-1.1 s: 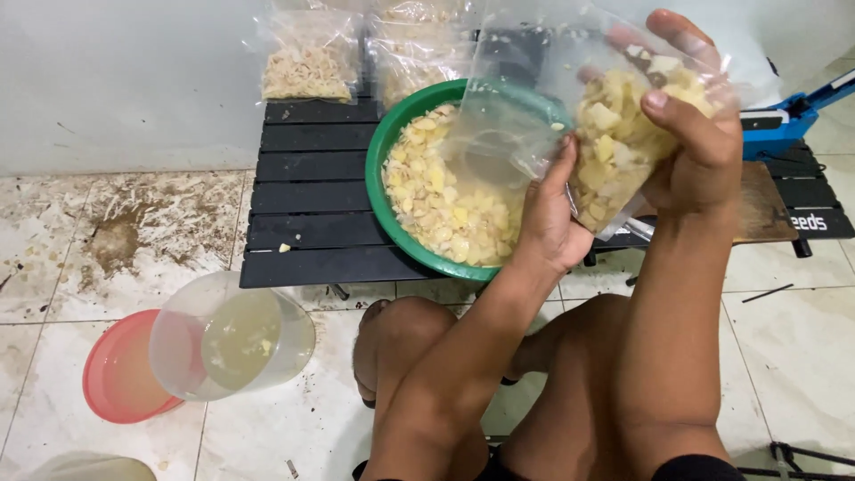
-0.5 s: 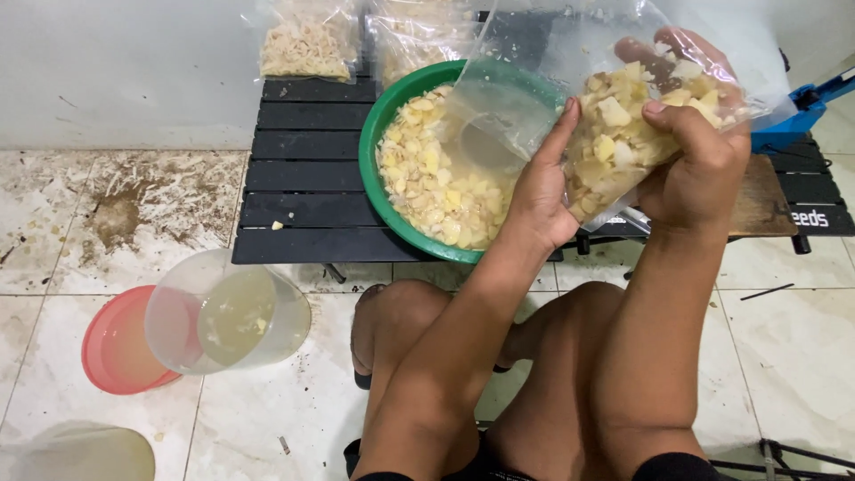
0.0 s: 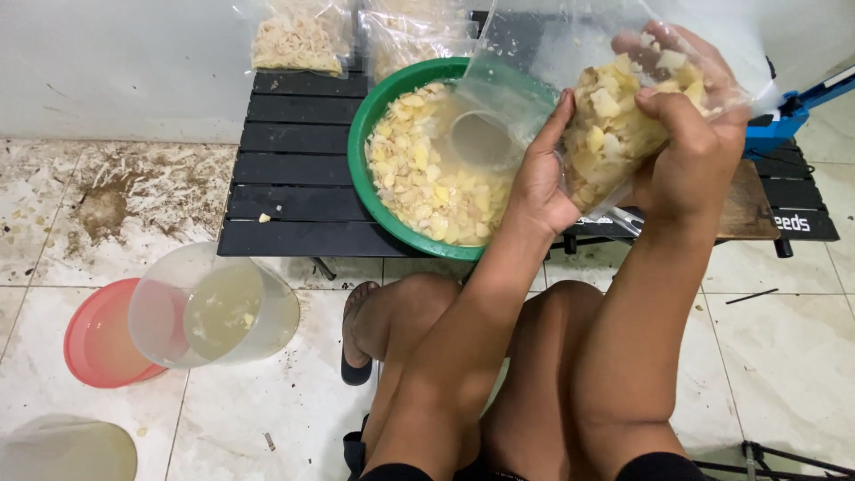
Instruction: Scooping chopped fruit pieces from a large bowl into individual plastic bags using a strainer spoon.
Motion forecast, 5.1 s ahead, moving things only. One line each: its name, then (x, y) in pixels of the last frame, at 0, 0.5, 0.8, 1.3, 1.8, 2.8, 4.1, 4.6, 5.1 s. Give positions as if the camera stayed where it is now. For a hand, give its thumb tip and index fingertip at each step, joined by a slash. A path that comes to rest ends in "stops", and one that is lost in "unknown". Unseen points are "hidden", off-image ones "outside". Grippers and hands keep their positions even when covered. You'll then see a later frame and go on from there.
clear plastic bag of chopped fruit: (612, 104) (595, 94) (593, 92) (592, 96) (621, 85) (612, 90) (610, 99) (610, 99) (597, 105)
left hand: (571, 93)/(616, 90) (550, 97)/(609, 75) (549, 101)/(607, 76) (540, 108)/(594, 77) (506, 102)/(537, 100) (470, 110)/(497, 97) (466, 105)/(485, 111) (513, 110)/(521, 109) (525, 124)/(547, 116)
right hand: (645, 96)/(651, 30) (616, 66)/(596, 13) (617, 63)/(593, 9) (620, 53)/(589, 8) (707, 33)/outside (677, 38)/outside (663, 53)/(639, 8) (670, 43)/(647, 0) (636, 39)/(608, 3)

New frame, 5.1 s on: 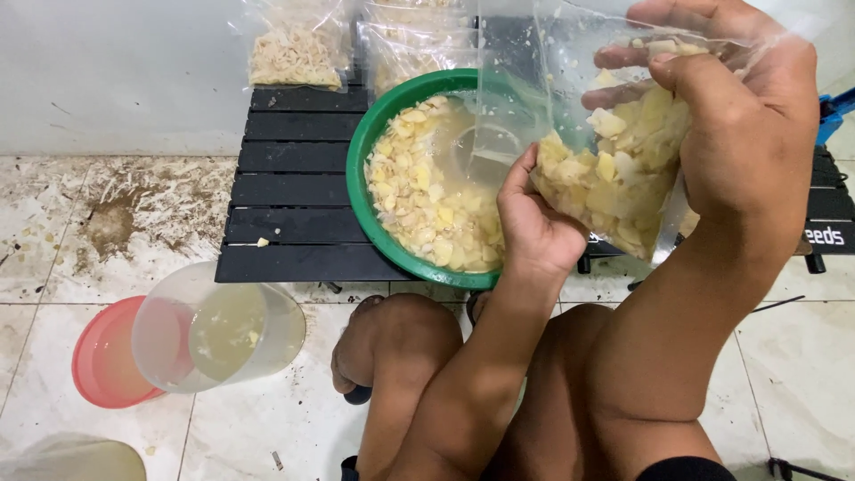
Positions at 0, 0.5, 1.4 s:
clear plastic bag of chopped fruit: (615, 131) (600, 127) (593, 123)
right hand: (663, 65)/(628, 24) (642, 37)/(615, 14) (626, 26)/outside

